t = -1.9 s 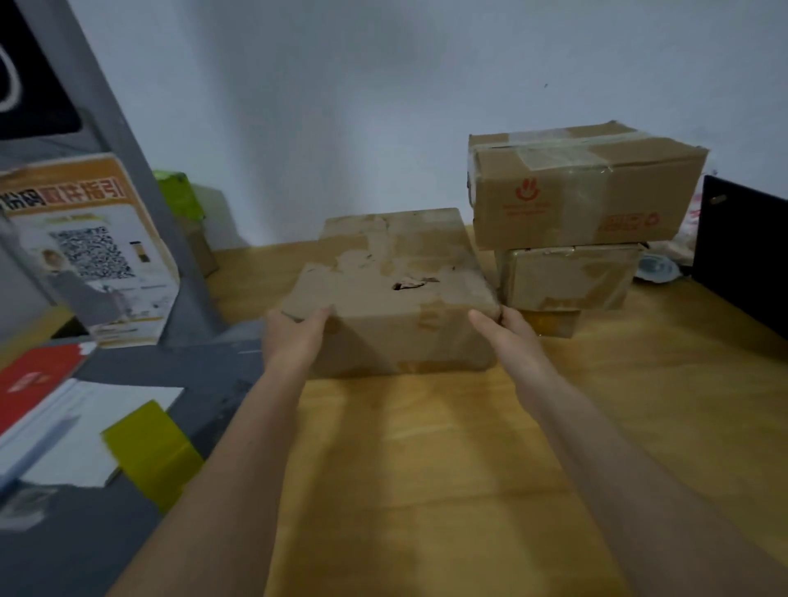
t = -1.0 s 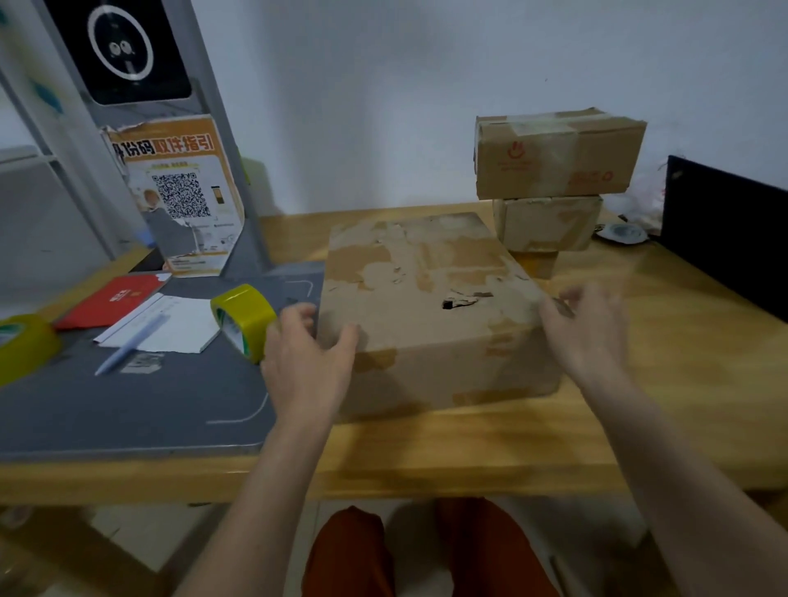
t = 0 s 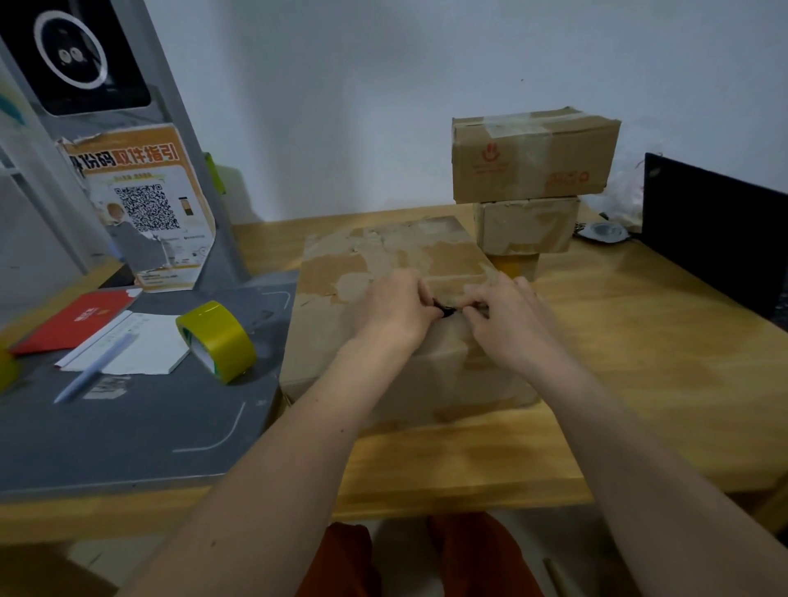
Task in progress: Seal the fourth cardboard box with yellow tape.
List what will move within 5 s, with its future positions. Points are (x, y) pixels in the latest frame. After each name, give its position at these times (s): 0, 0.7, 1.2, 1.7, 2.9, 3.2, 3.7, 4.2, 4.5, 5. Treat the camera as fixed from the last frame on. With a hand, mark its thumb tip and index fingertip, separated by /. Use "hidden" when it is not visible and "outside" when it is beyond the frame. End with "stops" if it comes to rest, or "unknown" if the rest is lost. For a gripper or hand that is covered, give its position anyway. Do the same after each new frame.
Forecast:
yellow tape roll: (215, 341) (215, 341) (215, 341) (215, 341) (215, 341) (215, 341) (215, 341) (216, 335) (187, 307) (326, 280)
left hand: (440, 304)/(434, 303) (432, 302)/(451, 299) (414, 322)/(411, 303) (387, 319)/(385, 309) (400, 314)/(410, 302) (411, 325)/(422, 302) (238, 328)/(131, 303) (252, 360)/(189, 315) (234, 330)/(149, 282) (275, 291)/(335, 246)
right hand: (464, 302)/(451, 295) (457, 300)/(454, 315) (448, 304)/(430, 289) (429, 309)/(415, 320) (434, 288)/(420, 283) (437, 304)/(420, 277) (342, 312)/(326, 279) (291, 338)/(280, 315) (288, 339)/(278, 313) (332, 265)/(331, 246)

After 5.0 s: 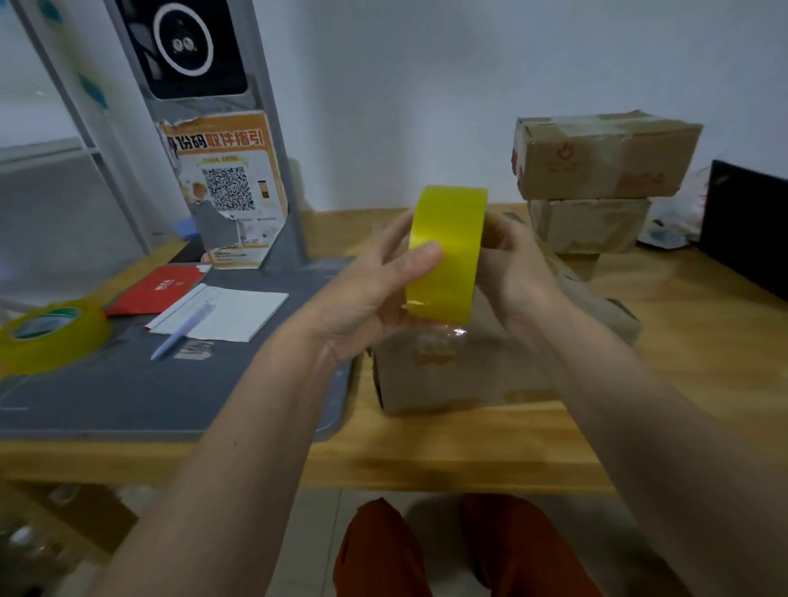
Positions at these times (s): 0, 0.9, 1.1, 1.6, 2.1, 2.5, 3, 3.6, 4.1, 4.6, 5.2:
yellow tape roll: (446, 255) (597, 224) (590, 238) (578, 252) (579, 256) (578, 255) (574, 256) (578, 264) (579, 264) (580, 262) (647, 264)
left hand: (452, 250)/(449, 225) (464, 270)/(462, 274) (475, 271)/(472, 279) (483, 283)/(476, 288) (440, 287)/(417, 273) (550, 325)/(495, 283) (573, 337)/(501, 282) (604, 365)/(542, 284) (588, 363)/(516, 284) (577, 355)/(499, 281) (584, 350)/(528, 277)
right hand: (438, 244)/(438, 226) (622, 233)/(619, 189) (622, 235)/(619, 196) (618, 249)/(605, 206) (622, 256)/(610, 212) (610, 259)/(614, 219) (604, 250)/(599, 233) (600, 256)/(601, 244) (604, 257)/(607, 243) (603, 258)/(611, 238) (679, 254)/(676, 228)

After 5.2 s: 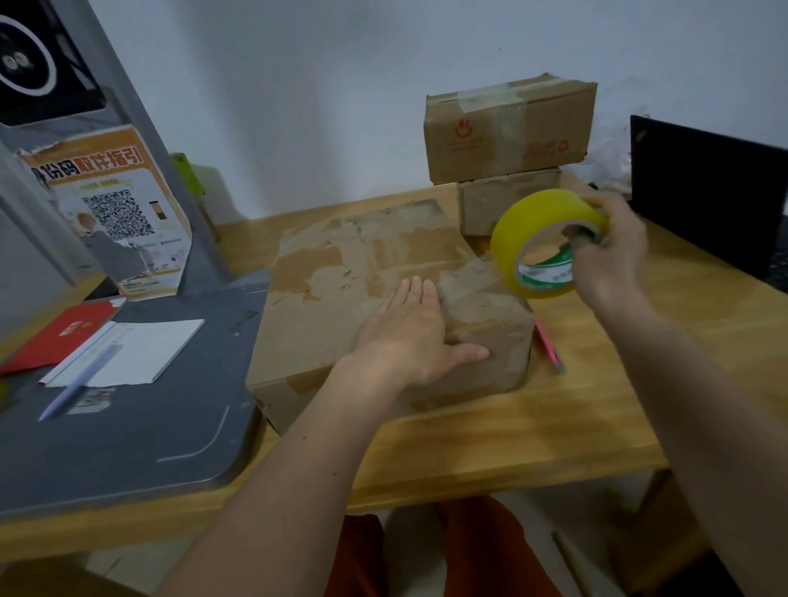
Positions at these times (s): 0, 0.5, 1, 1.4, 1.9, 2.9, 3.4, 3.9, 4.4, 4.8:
large flat cardboard box with torn patches: (384, 313) (384, 313) (384, 313) (384, 313) (384, 313) (336, 312) (350, 283) (318, 295) (309, 297) (312, 296)
yellow tape roll: (548, 243) (583, 257) (586, 296) (574, 315) (566, 322) (514, 265) (414, 62) (347, 83) (366, 78) (353, 80)
left hand: (486, 346)/(429, 273) (486, 350)/(428, 276) (563, 324)/(472, 266) (558, 308)/(530, 271) (467, 355)/(408, 282) (323, 332)/(276, 290) (318, 243)/(290, 235) (218, 187)/(221, 112) (200, 193)/(236, 135) (245, 166)/(280, 186)
right hand: (575, 228)/(569, 201) (614, 239)/(607, 211) (613, 283)/(607, 268) (600, 301)/(592, 280) (597, 300)/(586, 274) (474, 292)/(457, 282) (437, 87)/(443, 113) (365, 86)/(362, 85) (369, 99)/(372, 93) (365, 98)/(363, 84)

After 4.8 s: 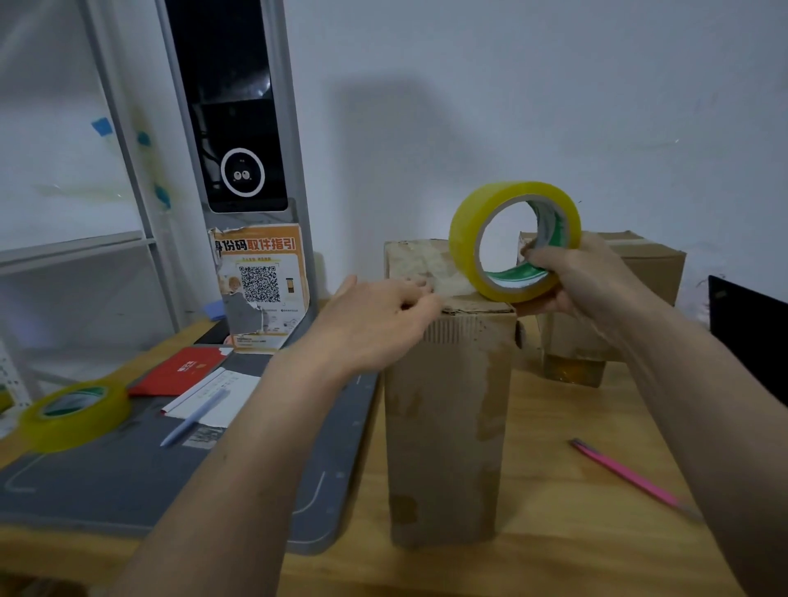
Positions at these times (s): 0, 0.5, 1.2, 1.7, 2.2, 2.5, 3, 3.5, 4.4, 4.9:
large flat cardboard box with torn patches: (448, 391) (443, 393) (444, 392) (443, 390) (439, 392) (444, 393) (436, 389) (436, 390) (488, 431) (491, 431)
yellow tape roll: (515, 241) (493, 242) (529, 246) (546, 302) (542, 307) (551, 312) (544, 309) (549, 316) (379, 388) (382, 396)
left hand: (438, 290)/(442, 302) (464, 330)/(407, 326) (520, 327)/(443, 301) (515, 322)/(481, 293) (505, 309)/(477, 310) (521, 313)/(506, 313) (502, 345)/(448, 300) (462, 339)/(432, 348) (377, 431)/(374, 415) (395, 451)/(382, 419)
right hand: (524, 255)/(519, 244) (499, 264)/(498, 254) (537, 267)/(537, 253) (540, 327)/(534, 314) (532, 331)/(526, 319) (539, 337)/(532, 330) (535, 335)/(533, 323) (510, 339)/(474, 343) (403, 390)/(406, 388) (408, 398)/(414, 396)

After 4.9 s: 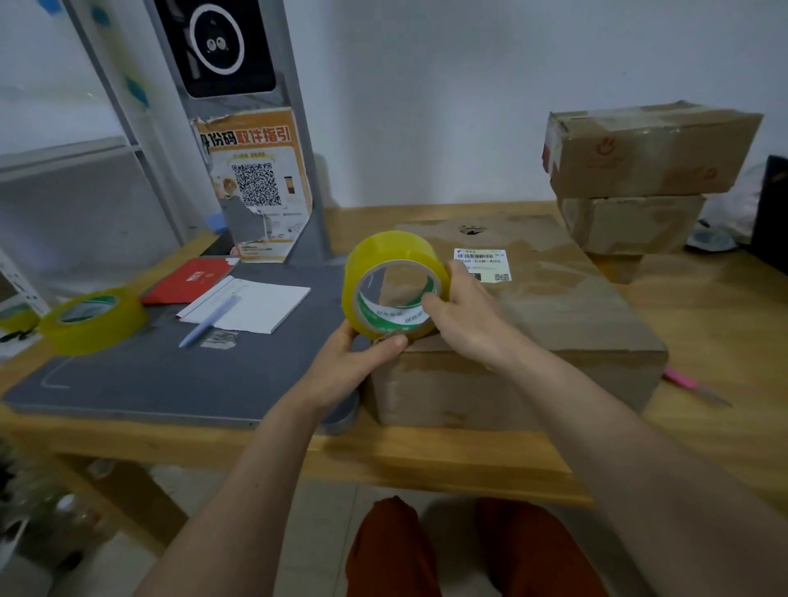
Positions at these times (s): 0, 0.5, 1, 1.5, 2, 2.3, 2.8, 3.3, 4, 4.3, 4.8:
yellow tape roll: (395, 287) (487, 279) (484, 279) (460, 263) (440, 261) (419, 254) (416, 254) (459, 265) (459, 276) (459, 276) (546, 274)
left hand: (411, 340)/(396, 313) (408, 340)/(407, 314) (406, 335)/(406, 303) (405, 333)/(401, 302) (383, 321)/(386, 302) (391, 313)/(384, 307) (378, 320)/(384, 302) (419, 333)/(394, 301) (446, 361)/(383, 299) (486, 368)/(437, 287) (490, 368)/(422, 281)
right hand: (423, 288)/(430, 286) (513, 276)/(503, 268) (503, 273)/(495, 262) (467, 249)/(465, 242) (451, 249)/(450, 237) (432, 243)/(432, 237) (427, 246)/(425, 240) (468, 255)/(471, 243) (471, 265)/(473, 255) (469, 274)/(474, 256) (556, 264)/(560, 255)

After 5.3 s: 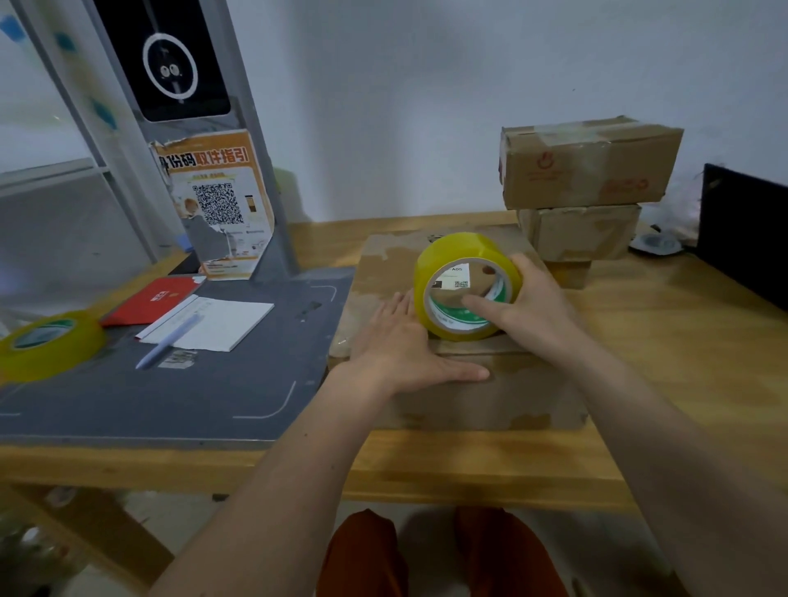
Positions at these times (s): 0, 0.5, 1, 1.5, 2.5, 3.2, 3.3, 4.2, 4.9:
large flat cardboard box with torn patches: (462, 329) (462, 329) (462, 329) (462, 329) (462, 329) (462, 329) (462, 329) (462, 329) (437, 299)
yellow tape roll: (467, 286) (499, 286) (519, 285) (510, 285) (540, 284) (575, 282) (568, 282) (639, 335) (572, 166)
left hand: (488, 373)/(441, 289) (491, 373)/(425, 285) (505, 376)/(442, 284) (519, 376)/(464, 289) (542, 368)/(493, 286) (577, 383)/(526, 290) (577, 383)/(526, 296) (523, 319)/(476, 287) (413, 257)/(380, 268)
right hand: (465, 295)/(484, 274) (517, 276)/(520, 257) (519, 292)/(529, 279) (523, 285)/(526, 288) (558, 280)/(559, 277) (562, 304)/(563, 308) (573, 297)/(566, 310) (626, 354)/(624, 344) (553, 194)/(552, 204)

